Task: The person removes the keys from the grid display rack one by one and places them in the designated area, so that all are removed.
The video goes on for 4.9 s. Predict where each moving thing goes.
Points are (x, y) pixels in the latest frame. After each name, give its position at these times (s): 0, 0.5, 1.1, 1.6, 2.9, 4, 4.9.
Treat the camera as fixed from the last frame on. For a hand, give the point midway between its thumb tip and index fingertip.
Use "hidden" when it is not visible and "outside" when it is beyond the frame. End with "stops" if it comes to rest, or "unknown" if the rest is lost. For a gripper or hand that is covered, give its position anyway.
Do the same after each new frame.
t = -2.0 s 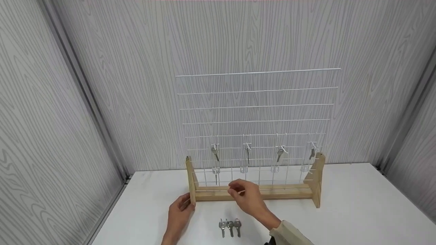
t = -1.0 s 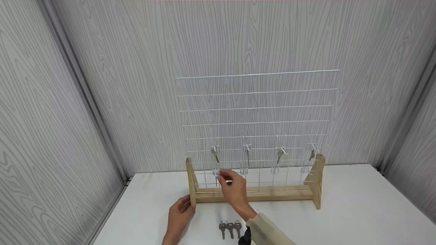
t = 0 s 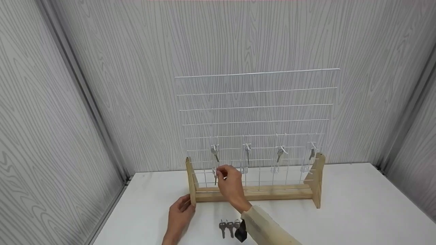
silver key with ring: (216, 178) (217, 179) (217, 180) (218, 183) (232, 187) (242, 201) (246, 218)
right hand: (214, 167) (214, 168) (215, 169) (215, 172) (229, 176) (239, 188) (242, 204)

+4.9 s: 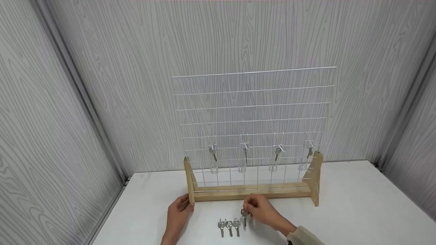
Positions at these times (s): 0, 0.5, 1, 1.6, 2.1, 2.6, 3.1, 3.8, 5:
silver key with ring: (245, 216) (244, 223) stops
right hand: (241, 203) (241, 209) (239, 213) (239, 211) (241, 204) (252, 186) (274, 170) (299, 154) (311, 142)

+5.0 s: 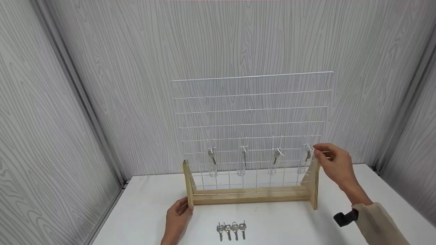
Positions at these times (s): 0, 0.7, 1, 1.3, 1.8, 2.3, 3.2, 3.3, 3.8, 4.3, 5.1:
silver key with ring: (308, 156) (309, 155) (309, 156) (310, 157) (312, 158) (313, 160) (306, 171) (305, 173) (299, 180) (291, 188) (274, 199)
right hand: (310, 146) (308, 147) (309, 147) (309, 148) (311, 149) (311, 150) (306, 161) (305, 163) (297, 171) (288, 177) (270, 187)

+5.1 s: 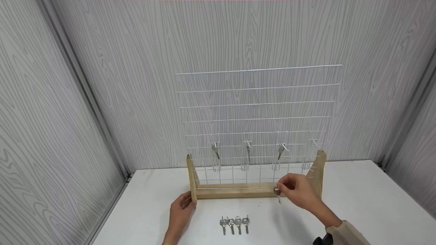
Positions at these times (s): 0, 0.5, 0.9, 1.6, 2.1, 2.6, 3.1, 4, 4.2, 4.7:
silver key with ring: (278, 194) (267, 202) (261, 209) (256, 217) (254, 221) stops
right hand: (274, 182) (265, 190) (258, 197) (254, 205) (251, 209) (250, 211) (250, 211) (251, 206) (253, 201) (259, 190)

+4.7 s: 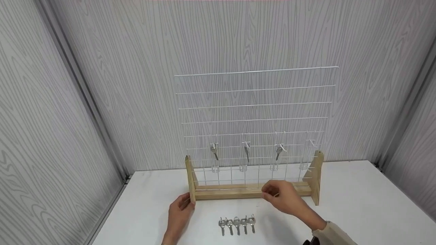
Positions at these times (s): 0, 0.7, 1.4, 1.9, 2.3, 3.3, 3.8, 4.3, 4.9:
silver key with ring: (279, 152) (279, 152) (279, 152) (279, 152) (279, 152) (280, 153) (281, 155) (283, 156) (287, 159)
right hand: (258, 190) (274, 168) (280, 153) (280, 147) (279, 145) (279, 144) (281, 146) (283, 147) (285, 150)

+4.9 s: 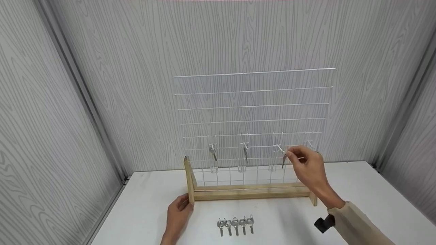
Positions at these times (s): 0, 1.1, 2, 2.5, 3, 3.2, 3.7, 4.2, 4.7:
silver key with ring: (285, 160) (279, 173) (270, 186) (264, 198) (261, 211) (259, 216) (259, 221) stops
right hand: (283, 151) (279, 163) (268, 175) (260, 187) (256, 200) (255, 204) (255, 209) (255, 211) (254, 213)

